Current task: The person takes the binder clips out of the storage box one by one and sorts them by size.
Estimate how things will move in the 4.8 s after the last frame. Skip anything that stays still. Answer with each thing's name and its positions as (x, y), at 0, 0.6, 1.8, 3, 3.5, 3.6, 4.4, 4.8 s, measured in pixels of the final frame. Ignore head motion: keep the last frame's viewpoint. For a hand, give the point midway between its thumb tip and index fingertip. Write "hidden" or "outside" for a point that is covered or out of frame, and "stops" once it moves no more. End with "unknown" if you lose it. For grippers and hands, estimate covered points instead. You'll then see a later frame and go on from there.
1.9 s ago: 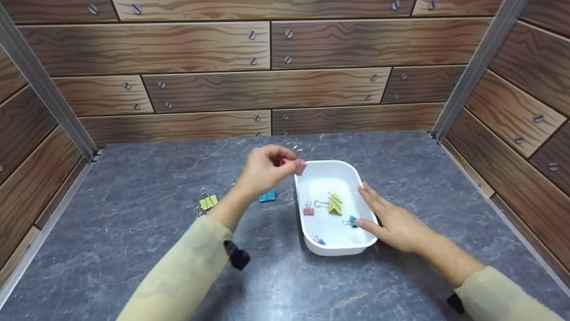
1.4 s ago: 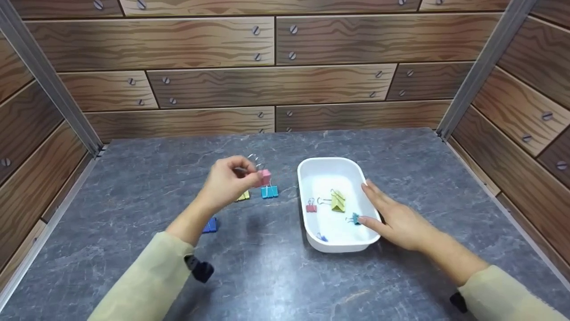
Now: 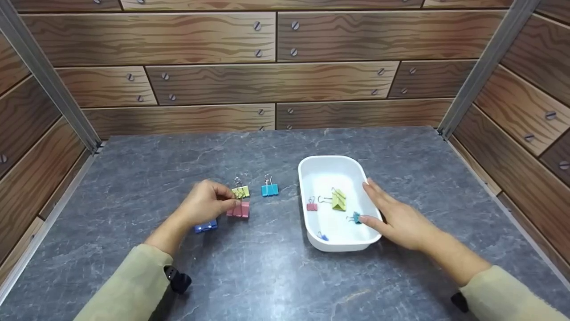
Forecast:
left hand: (248, 208) (248, 212) (246, 213) (331, 180) (353, 176) (353, 178) (350, 196) (351, 195)

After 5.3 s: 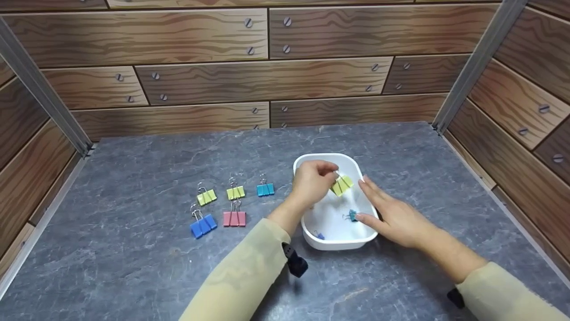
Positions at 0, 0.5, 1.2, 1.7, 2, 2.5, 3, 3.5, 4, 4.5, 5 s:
large yellow binder clip: (341, 185) (305, 171) (269, 197) (266, 211) stops
left hand: (343, 176) (309, 161) (279, 185) (278, 200) (279, 202) (277, 203) (275, 192) (311, 189) (357, 203) (359, 210) (358, 216)

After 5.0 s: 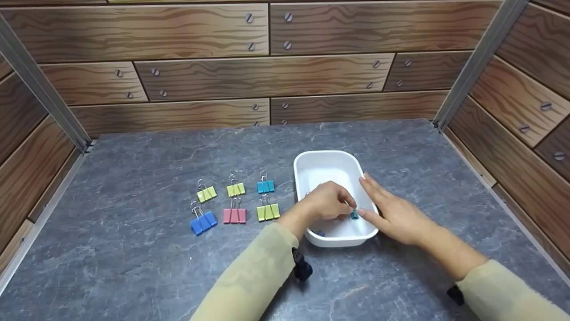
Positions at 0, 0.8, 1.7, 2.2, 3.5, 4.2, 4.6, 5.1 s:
small teal binder clip: (354, 214) (353, 209) (312, 181) (234, 211) (202, 248) stops
left hand: (358, 213) (355, 208) (317, 177) (247, 205) (215, 242) (209, 235) (244, 221) (322, 208)

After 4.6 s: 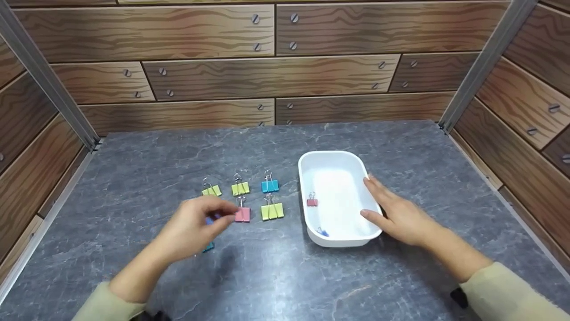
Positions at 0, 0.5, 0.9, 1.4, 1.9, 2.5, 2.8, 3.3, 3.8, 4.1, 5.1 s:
small blue binder clip: (324, 233) (324, 233) (324, 233) (324, 233) (324, 233) (327, 233) (327, 233) (332, 214) (288, 202) (251, 222) (235, 241)
left hand: (248, 219) (326, 208) (337, 211) (334, 223) (334, 229) (335, 232) (335, 228) (337, 208) (297, 196) (265, 216) (247, 235)

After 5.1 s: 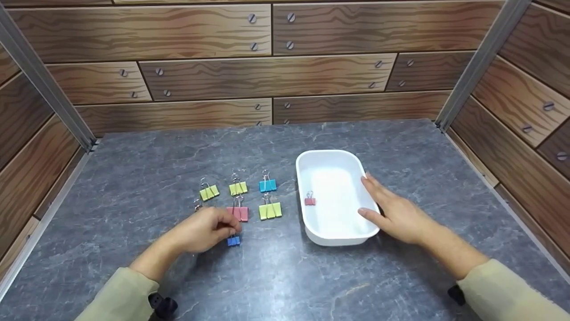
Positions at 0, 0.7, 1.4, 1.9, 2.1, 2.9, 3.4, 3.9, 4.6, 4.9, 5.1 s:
small pink binder clip: (310, 202) (310, 202) (310, 202) (310, 202) (310, 202) (310, 202) (309, 201) (312, 200) (317, 180) (299, 180) (284, 186)
left hand: (246, 235) (251, 223) (325, 180) (329, 186) (327, 190) (325, 196) (323, 196) (325, 194) (327, 175) (310, 174) (296, 181)

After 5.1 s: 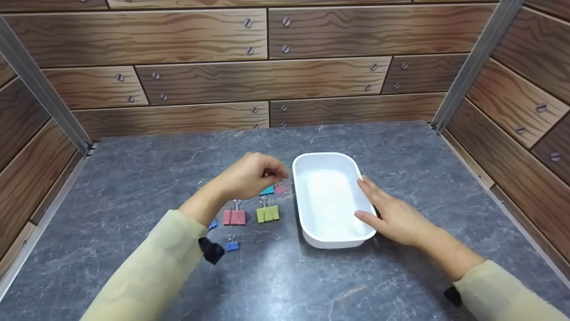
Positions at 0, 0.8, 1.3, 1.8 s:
small pink binder clip: (281, 189) (259, 229) (263, 238) (265, 240)
left hand: (293, 183) (272, 220) (278, 230) (280, 232)

